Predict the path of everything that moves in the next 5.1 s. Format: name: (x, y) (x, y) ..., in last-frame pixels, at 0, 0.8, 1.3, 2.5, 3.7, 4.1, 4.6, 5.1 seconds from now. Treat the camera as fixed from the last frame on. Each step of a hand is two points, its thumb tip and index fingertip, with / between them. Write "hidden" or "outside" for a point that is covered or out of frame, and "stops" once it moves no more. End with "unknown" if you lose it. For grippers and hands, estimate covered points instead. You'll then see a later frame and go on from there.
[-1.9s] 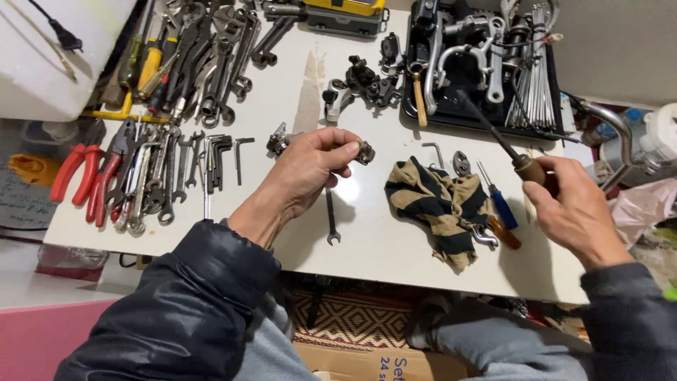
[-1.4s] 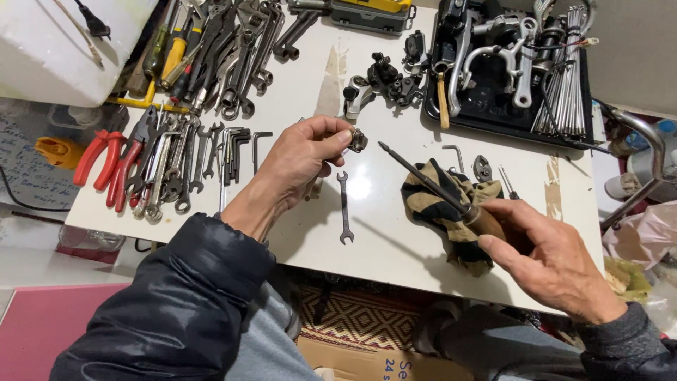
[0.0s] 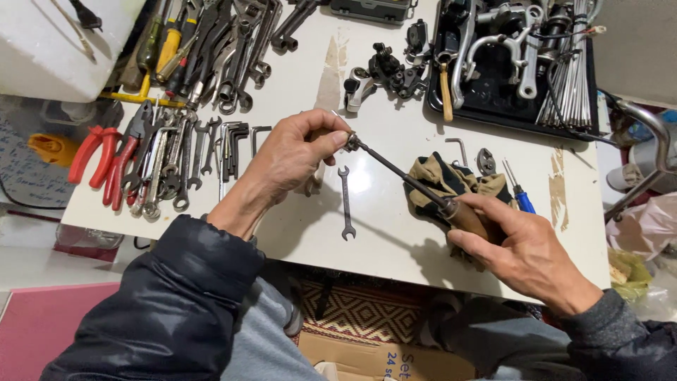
wooden-handled screwdriver: (442, 204) (439, 208) (439, 207) (445, 207) (448, 211) (449, 214) (450, 214) (456, 214)
brake lever with tan handle: (345, 143) (340, 147) (341, 145) (348, 145) (354, 145) (354, 147) (357, 146) (359, 149)
left hand: (343, 138)/(349, 137) (336, 140)/(341, 141) (339, 139)/(343, 138) (344, 138)/(349, 141) (352, 138)/(355, 139) (353, 138)/(355, 143) (356, 138)/(358, 142) (360, 139)/(361, 146)
right hand: (457, 241)/(453, 203) (470, 239)/(459, 206) (464, 240)/(457, 209) (488, 214)/(456, 231) (484, 213)/(462, 235) (479, 219)/(460, 244) (483, 231)/(456, 221) (492, 218)/(476, 244)

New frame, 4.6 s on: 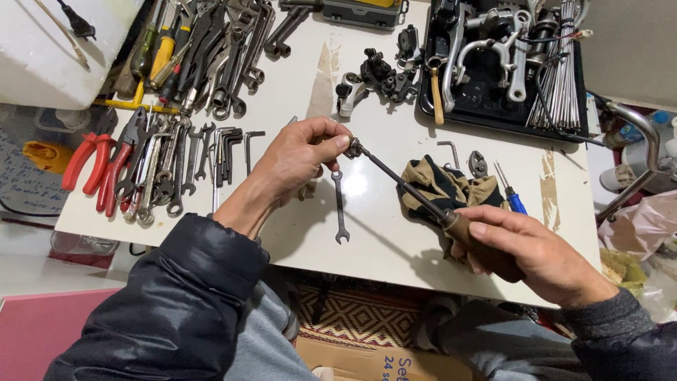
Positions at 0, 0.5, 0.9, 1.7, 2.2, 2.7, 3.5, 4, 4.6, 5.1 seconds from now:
brake lever with tan handle: (348, 149) (350, 152) (353, 149) (358, 150) (363, 150) (368, 153) (373, 163) (380, 163) stops
left hand: (347, 141)/(349, 144) (351, 142)/(352, 149) (350, 141)/(354, 145) (359, 135)/(361, 141) (367, 133)/(363, 143) (374, 134)/(367, 146) (383, 145)/(373, 158) (390, 143)/(378, 158) (391, 142)/(379, 157) (395, 145)/(382, 159)
right hand: (473, 232)/(448, 222) (483, 218)/(468, 245) (472, 242)/(466, 240) (465, 237)/(458, 252) (459, 239)/(451, 237) (457, 237)/(454, 219) (452, 223)/(449, 221) (445, 213)/(441, 217) (431, 214)/(435, 221) (428, 213)/(443, 222)

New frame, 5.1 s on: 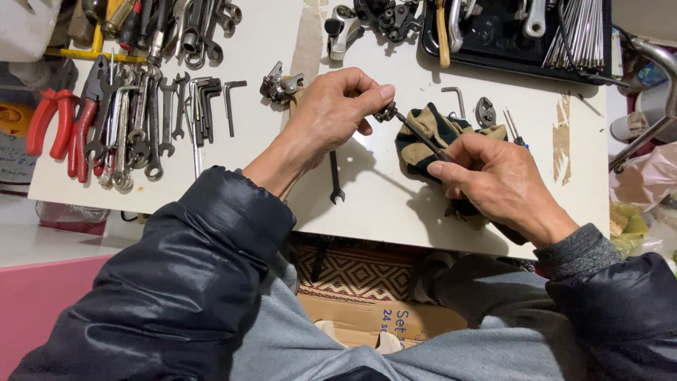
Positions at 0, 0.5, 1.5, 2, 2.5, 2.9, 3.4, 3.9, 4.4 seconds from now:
wooden-handled screwdriver: (444, 159) (442, 156) (435, 158) (437, 160) (459, 151) (452, 142) (452, 144) (456, 135) (459, 138)
brake lever with tan handle: (381, 112) (384, 115) (388, 124) (387, 119) (401, 122) (399, 126) (393, 118) (399, 125) (402, 129)
left hand: (394, 88)/(379, 106) (398, 92)/(383, 109) (400, 101)/(391, 111) (394, 101)/(388, 111) (412, 102)/(401, 115) (413, 112)/(414, 113) (416, 116)/(415, 108) (413, 125)/(418, 118) (415, 122)/(417, 119)
right hand: (431, 167)/(447, 176) (429, 166)/(440, 177) (433, 163)/(432, 177) (433, 170)/(430, 173) (423, 132)/(424, 125) (423, 132)/(420, 131) (428, 130)/(428, 132) (426, 134)/(430, 135) (422, 133)/(431, 132)

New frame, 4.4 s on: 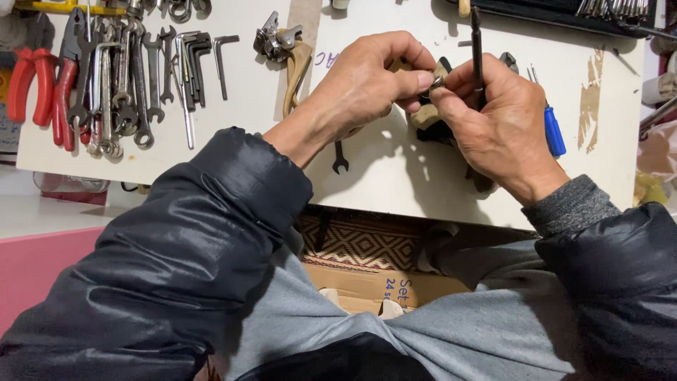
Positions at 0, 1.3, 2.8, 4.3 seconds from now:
wooden-handled screwdriver: (479, 97) (481, 95) (435, 98) (608, 117)
brake lever with tan handle: (415, 87) (416, 93) (376, 98) (345, 51)
small metal clamp piece: (434, 84) (429, 90) (392, 119) (387, 114)
left hand: (430, 78)/(432, 75) (437, 73)/(423, 83) (397, 95)/(390, 95) outside/(369, 4)
right hand: (437, 92)/(447, 91) (430, 102)/(444, 100) (410, 115)/(415, 104) (592, 46)/(602, 76)

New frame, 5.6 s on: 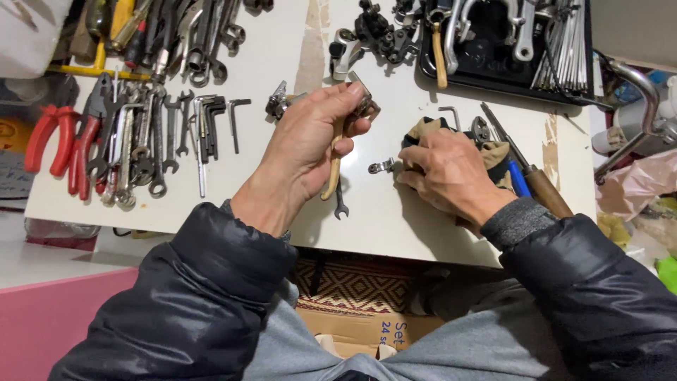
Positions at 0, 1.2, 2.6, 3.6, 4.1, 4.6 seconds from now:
brake lever with tan handle: (341, 129) (340, 129) (342, 131) (364, 143) (411, 160) (427, 186)
black and tan striped cloth: (457, 157) (457, 157) (457, 157) (483, 162) (500, 158) (482, 198)
small metal clamp piece: (381, 166) (380, 167) (391, 146) (399, 153) hidden hidden
left hand: (362, 88)/(361, 94) (363, 83)/(362, 85) (363, 81)/(365, 85) (383, 85)/(390, 109) (428, 112)/(431, 120) (462, 150)/(444, 150)
right hand: (401, 178)/(406, 158) (386, 172)/(379, 158) (398, 151)/(395, 150) (502, 136)/(508, 132) (533, 148)/(546, 129) (487, 160)/(496, 125)

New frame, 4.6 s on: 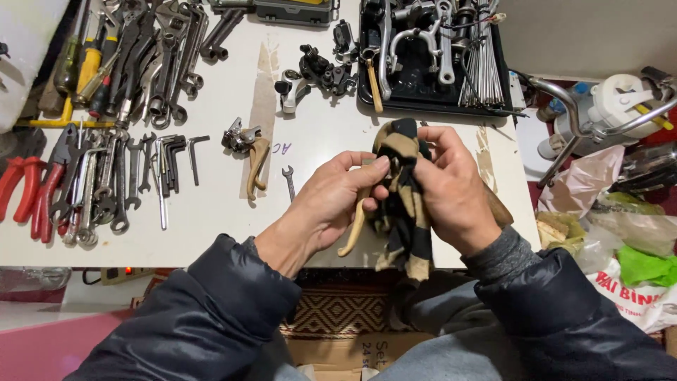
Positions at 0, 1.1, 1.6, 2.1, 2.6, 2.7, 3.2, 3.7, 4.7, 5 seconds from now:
brake lever with tan handle: (365, 193) (350, 191) (353, 186) (377, 202) (360, 198) (356, 185) (367, 201) (383, 195) (361, 180) (370, 189)
black and tan striped cloth: (403, 196) (381, 174) (407, 173) (397, 194) (387, 184) (389, 185) (393, 189) (406, 189) (384, 161) (392, 175)
left hand: (386, 158)/(378, 161) (371, 152)/(372, 151) (358, 149)/(363, 152) (383, 173)/(375, 156) (374, 167)/(370, 154) (363, 151)/(359, 141) (387, 160)/(382, 153) (389, 157)/(394, 172) (359, 141)/(377, 142) (372, 156)/(383, 166)
right hand: (404, 163)/(409, 135) (389, 170)/(384, 139) (434, 145)/(427, 120) (399, 158)/(402, 149) (397, 168)/(397, 156) (407, 147)/(402, 136) (400, 175)/(396, 157) (407, 164)/(407, 144) (395, 149)/(392, 139) (400, 165)/(398, 145)

